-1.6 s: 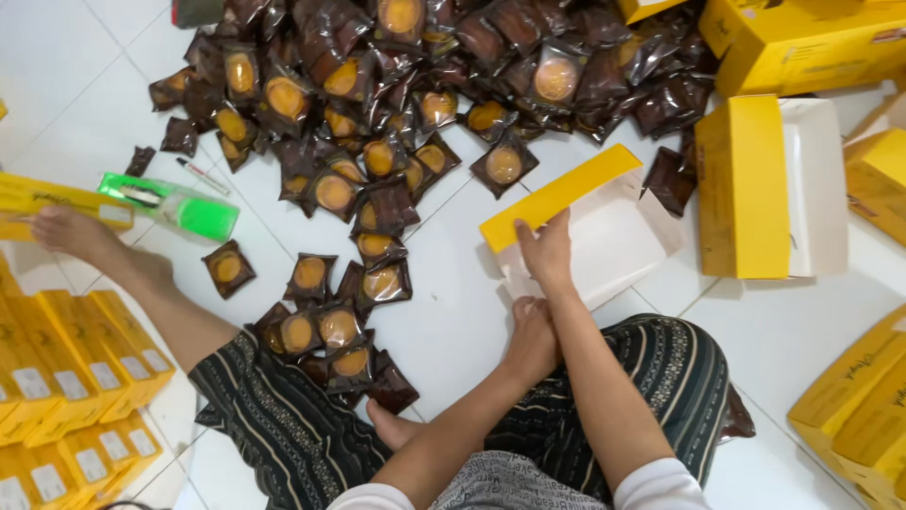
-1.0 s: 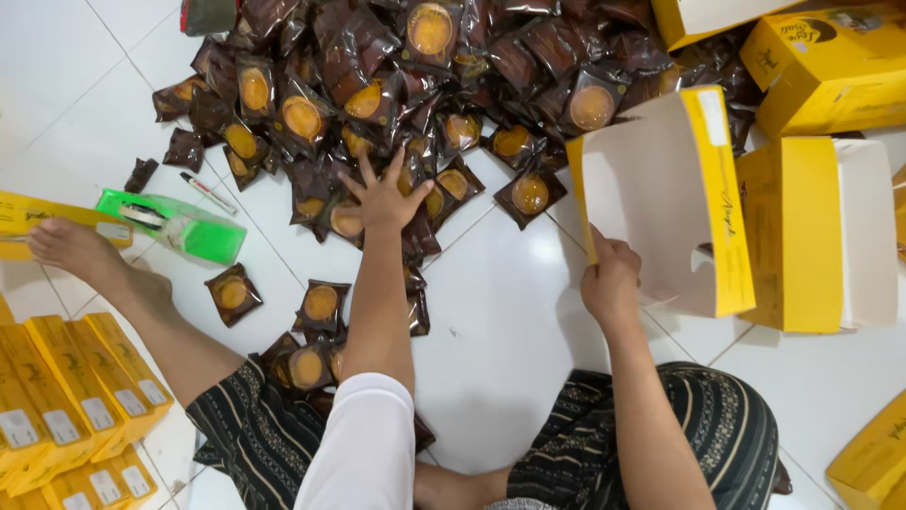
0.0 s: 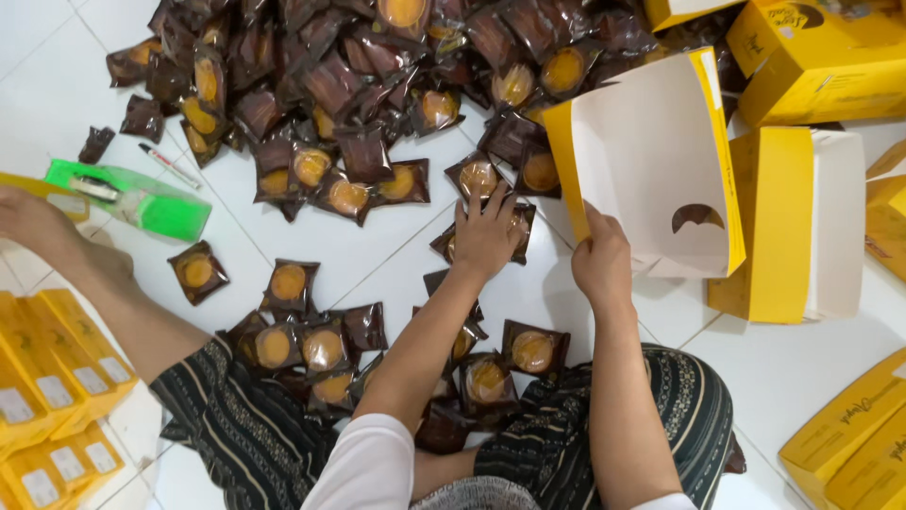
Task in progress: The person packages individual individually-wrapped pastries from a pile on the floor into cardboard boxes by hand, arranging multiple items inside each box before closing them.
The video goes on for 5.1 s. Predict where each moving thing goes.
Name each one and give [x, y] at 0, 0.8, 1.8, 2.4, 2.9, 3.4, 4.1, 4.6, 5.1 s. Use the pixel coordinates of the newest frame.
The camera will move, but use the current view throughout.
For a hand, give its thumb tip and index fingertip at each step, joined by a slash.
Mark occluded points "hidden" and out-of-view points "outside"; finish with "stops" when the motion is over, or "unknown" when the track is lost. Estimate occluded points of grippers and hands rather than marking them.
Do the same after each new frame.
yellow cardboard pastry box: [646, 167] [642, 176] [467, 286] stops
stack of brown-wrapped pastries: hidden hidden [495, 323] [492, 359] [513, 345] [500, 258] [416, 295] stops
stack of brown-wrapped pastries: hidden hidden hidden hidden hidden hidden hidden [469, 381] [486, 367]
left hand: [524, 230]/[516, 208] [540, 278]/[535, 228] [403, 359]/[382, 334] [398, 385]/[364, 373] [447, 336]/[431, 324] [421, 307]/[394, 275] [399, 336]/[378, 316] [425, 384]/[426, 370] [444, 355]/[438, 341]
right hand: [593, 249]/[585, 211] [604, 257]/[582, 225] [515, 331]/[513, 308] [481, 365]/[501, 336] [521, 351]/[532, 321] [498, 253]/[542, 240] [456, 335]/[435, 319] [460, 414]/[452, 392] [481, 403]/[473, 374]

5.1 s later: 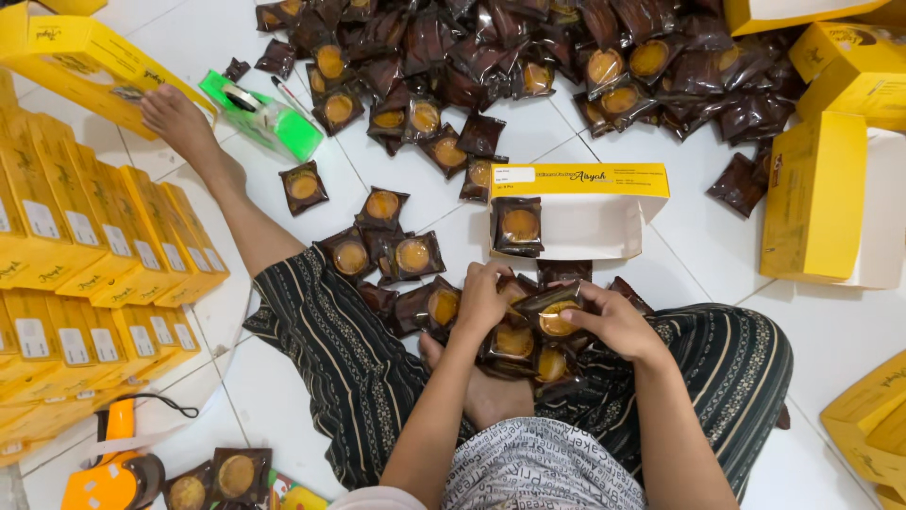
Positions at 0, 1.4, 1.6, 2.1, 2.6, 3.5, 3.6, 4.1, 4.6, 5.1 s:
yellow cardboard pastry box: [575, 210] [575, 210] [575, 210] [575, 210] [575, 210] [575, 210] [575, 210] [553, 201] [532, 204] [525, 228]
stack of brown-wrapped pastries: [517, 227] [517, 227] [517, 227] [517, 227] [517, 227] [517, 227] [517, 227] [517, 227] [477, 228] hidden
stack of brown-wrapped pastries: [552, 312] [551, 224] [549, 226] [549, 226] [549, 226] [549, 226] [549, 226] [549, 226] [520, 227] hidden
stack of brown-wrapped pastries: hidden hidden hidden hidden [542, 320] [534, 314] [547, 313] [579, 223] [567, 222] hidden
left hand: [515, 296]/[510, 284] [437, 274]/[425, 254] [432, 277]/[434, 252] [518, 341]/[504, 312] [458, 303]/[460, 286] [525, 314]/[524, 304] [523, 289]/[527, 283] [490, 228]/[469, 220] [456, 226]/[445, 181] [483, 289]/[461, 248]
right hand: [561, 322]/[553, 300] [532, 256]/[540, 227] [520, 292]/[527, 268] [572, 294]/[590, 276] [548, 331]/[555, 294] [549, 330]/[534, 307] [543, 318]/[544, 287] [584, 221]/[627, 188] [602, 216]/[641, 174] [586, 290]/[594, 235]

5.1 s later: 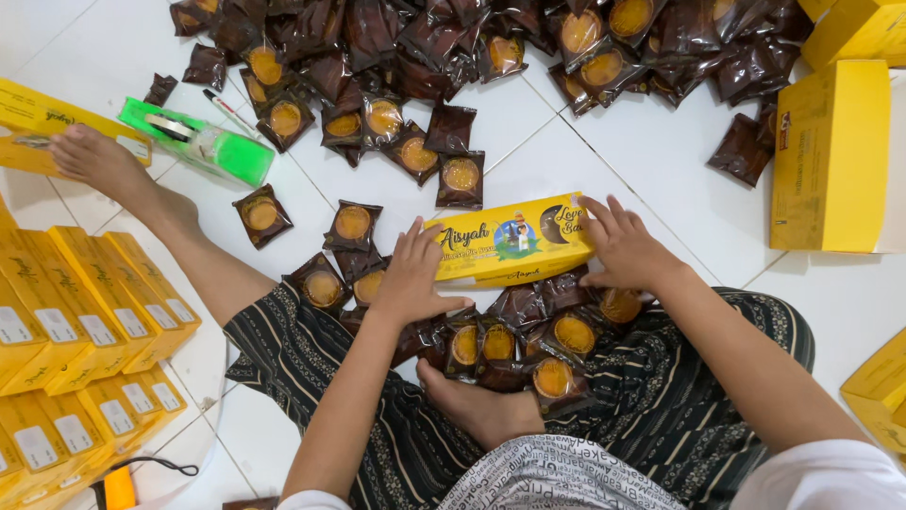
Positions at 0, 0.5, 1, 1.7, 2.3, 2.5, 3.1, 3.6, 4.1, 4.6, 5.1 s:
yellow cardboard pastry box: [510, 241] [505, 236] [575, 241] outside [903, 329] stops
yellow cardboard pastry box: [839, 159] [839, 159] [839, 159] [839, 159] [882, 170] [674, 178] [584, 182] [584, 182] [584, 182] [602, 249] [588, 234]
stack of brown-wrapped pastries: hidden hidden hidden hidden hidden hidden [624, 307] [578, 297] [607, 291] [525, 267] [520, 261]
left hand: [473, 313]/[443, 269] [503, 276]/[499, 227] [536, 297]/[555, 274] [485, 317]/[489, 304] [503, 338]/[518, 328] [542, 332]/[558, 327] [552, 322]/[543, 298] [539, 293]/[535, 290] [538, 286]/[554, 267] [517, 293]/[499, 242] [508, 334]/[507, 317]
right hand: [583, 292]/[586, 232] [546, 270]/[513, 229] [570, 283]/[562, 236] [835, 328]/[869, 314] [741, 190]/[766, 178] [647, 246]/[633, 222] [631, 305]/[611, 281] [587, 301]/[600, 267] [610, 291]/[608, 260] [524, 270]/[538, 248] [528, 267]/[536, 233]

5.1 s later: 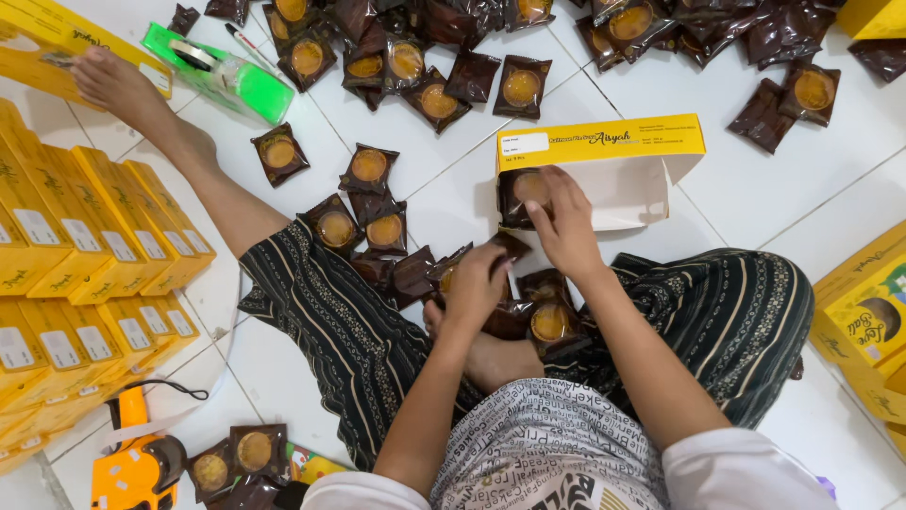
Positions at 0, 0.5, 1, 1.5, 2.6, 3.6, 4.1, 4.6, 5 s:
stack of brown-wrapped pastries: hidden [611, 240] [585, 297] [600, 278] [564, 192] stops
stack of brown-wrapped pastries: hidden hidden hidden hidden hidden [545, 278] [547, 257] [543, 266] [551, 257]
left hand: [508, 273]/[508, 258] [574, 343]/[544, 299] [551, 282]/[530, 277] [561, 303]/[554, 281] [519, 293]/[520, 286] [477, 261]/[464, 257] [490, 294]/[482, 266] [473, 258]/[482, 250] [461, 257]/[440, 246]
right hand: [532, 206]/[543, 175] [614, 237]/[618, 227] [585, 304]/[558, 271] [610, 279]/[600, 259] [530, 255]/[531, 221] [535, 281]/[542, 256] [546, 257]/[564, 233] [539, 262]/[546, 239] [548, 253]/[547, 227]

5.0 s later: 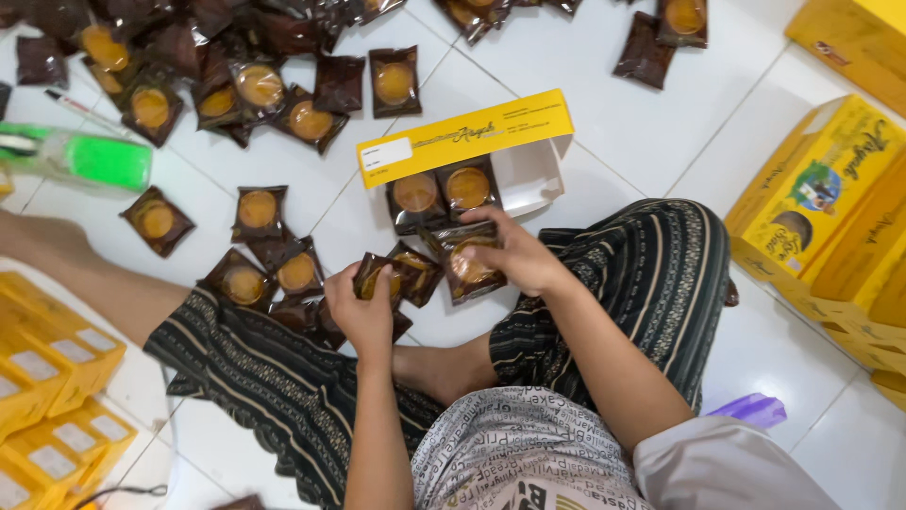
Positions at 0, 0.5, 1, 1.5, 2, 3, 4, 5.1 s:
yellow cardboard pastry box: [467, 159] [467, 159] [467, 159] [464, 161] [434, 190] [459, 203] [876, 180] hidden
stack of brown-wrapped pastries: [416, 197] [416, 197] [416, 197] [416, 197] [389, 231] hidden hidden hidden
stack of brown-wrapped pastries: [469, 188] [469, 188] [469, 188] [469, 188] [442, 214] hidden hidden hidden
stack of brown-wrapped pastries: [470, 261] [471, 266] [501, 253] [504, 171] [493, 193] hidden hidden hidden
left hand: [389, 276]/[363, 271] [450, 265]/[437, 249] [463, 254]/[469, 255] [395, 211]/[377, 207] [357, 224]/[327, 175] [448, 249]/[451, 199] [469, 280]/[472, 258] [355, 234]/[304, 197]
right hand: [464, 260]/[461, 229] [479, 269]/[469, 238] [515, 258]/[504, 230] [504, 173]/[539, 145] [535, 156]/[579, 117] [499, 245]/[459, 211] [777, 205]/[855, 190] [382, 338]/[345, 326]

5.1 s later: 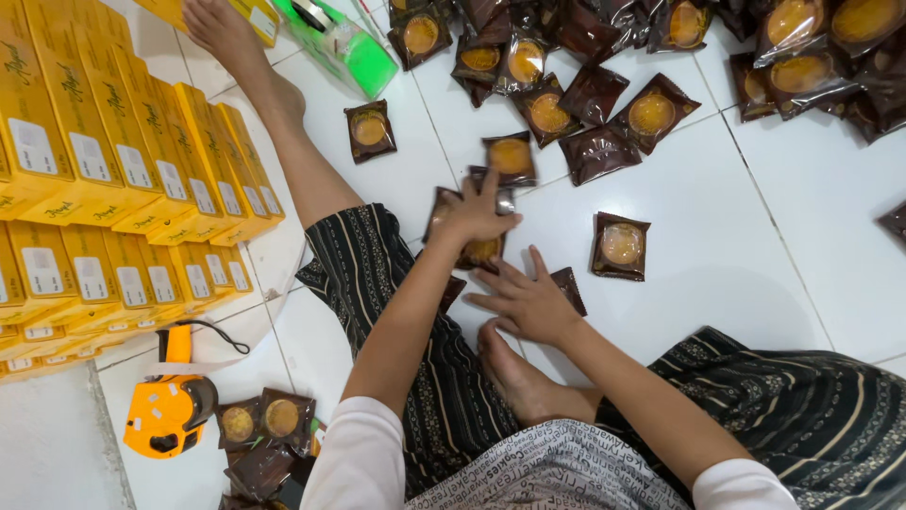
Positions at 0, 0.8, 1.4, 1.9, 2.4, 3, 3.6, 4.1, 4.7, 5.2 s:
left hand: [526, 231]/[494, 175] [576, 165]/[581, 130] [649, 131]/[694, 5] outside outside outside [818, 236]/[853, 199] [791, 288]/[841, 275] [676, 210]/[707, 191] [696, 195]/[733, 163]
right hand: [493, 333]/[470, 305] [590, 194]/[601, 165] [768, 234]/[783, 175] outside outside outside outside outside outside outside

